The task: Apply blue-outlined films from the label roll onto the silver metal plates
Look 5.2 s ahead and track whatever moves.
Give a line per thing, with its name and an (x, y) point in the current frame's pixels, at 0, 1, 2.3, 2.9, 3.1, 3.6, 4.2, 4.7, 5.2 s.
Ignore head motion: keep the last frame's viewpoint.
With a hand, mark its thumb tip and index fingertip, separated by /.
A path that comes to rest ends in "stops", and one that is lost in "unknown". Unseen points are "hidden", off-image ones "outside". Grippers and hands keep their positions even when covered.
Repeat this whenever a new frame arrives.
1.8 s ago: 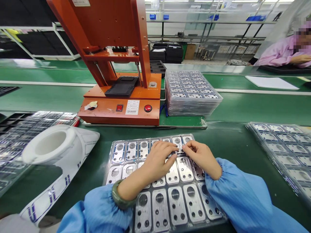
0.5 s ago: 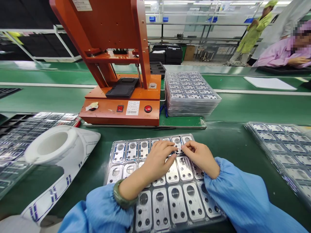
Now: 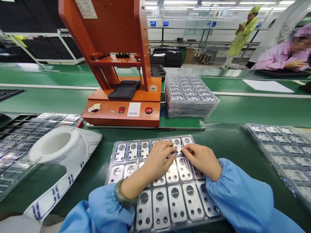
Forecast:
left hand: (174, 155)/(177, 151) (171, 155)/(176, 151) (171, 149)/(171, 142) (177, 151)/(176, 149) (176, 150)/(177, 149) (176, 151)/(177, 149) (175, 149)/(181, 152) (176, 149)/(177, 155) (175, 149)/(174, 155)
right hand: (184, 149)/(183, 153) (184, 152)/(184, 154) (184, 150)/(186, 152) (182, 153)/(183, 155) stops

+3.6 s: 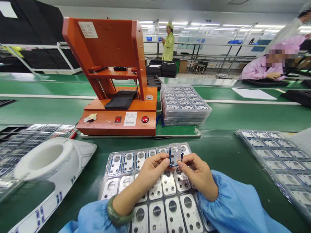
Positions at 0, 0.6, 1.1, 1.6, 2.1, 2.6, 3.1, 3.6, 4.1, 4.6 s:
blue-outlined film: (176, 157) (176, 158) (175, 158) (175, 158) (174, 159) (173, 161) (171, 163) (170, 165) stops
silver metal plate: (175, 156) (175, 157) (175, 156) (174, 157) (174, 158) (173, 160) (171, 162) (169, 165) stops
left hand: (173, 160)/(174, 158) (171, 159)/(177, 162) (173, 158)/(174, 165) (172, 159)/(171, 164) (170, 158)/(172, 163) (169, 159)/(168, 167) (166, 159)/(170, 163) (164, 159)/(168, 164) (163, 159)/(168, 167) (162, 154)/(165, 165)
right hand: (180, 163)/(182, 165) (179, 164)/(181, 165) (179, 164)/(181, 165) (178, 164)/(180, 166) (178, 165)/(180, 167) (178, 167)/(179, 170) (177, 169)/(178, 172) (175, 171)/(177, 174) (175, 174)/(176, 176) (188, 171)/(180, 168)

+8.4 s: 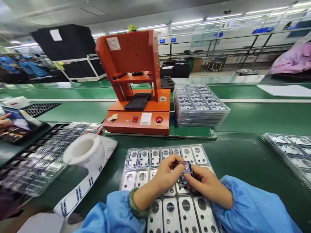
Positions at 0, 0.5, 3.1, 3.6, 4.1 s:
blue-outlined film: (185, 173) (184, 173) (183, 163) (183, 162) (184, 165)
silver metal plate: (185, 173) (184, 173) (183, 162) (183, 162) (184, 165)
left hand: (185, 166)/(183, 167) (181, 163)/(181, 167) (178, 162)/(175, 167) (174, 157)/(172, 163) (176, 157)/(173, 164)

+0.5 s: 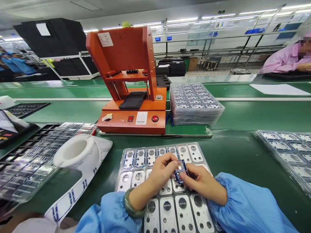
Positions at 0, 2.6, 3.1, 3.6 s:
blue-outlined film: (180, 172) (179, 161) (179, 161) (180, 164)
silver metal plate: (180, 172) (179, 161) (179, 160) (180, 163)
left hand: (177, 162)/(178, 166) (174, 161)/(172, 166) (171, 156)/(168, 162) (173, 156)/(170, 163)

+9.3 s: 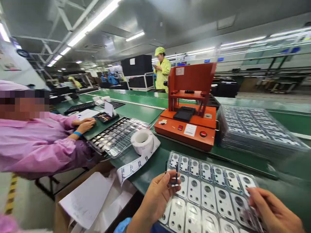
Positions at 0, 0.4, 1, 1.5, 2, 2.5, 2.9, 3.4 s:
blue-outlined film: (172, 175) (213, 190) (227, 198) (244, 192) (254, 192) (253, 180) stops
left hand: (169, 175)/(175, 173) (213, 191)/(217, 190) (216, 202)/(216, 187) (242, 194)/(232, 194) (245, 189)/(240, 193) (252, 183)/(244, 185) (253, 182)/(247, 187) (249, 180)/(245, 187)

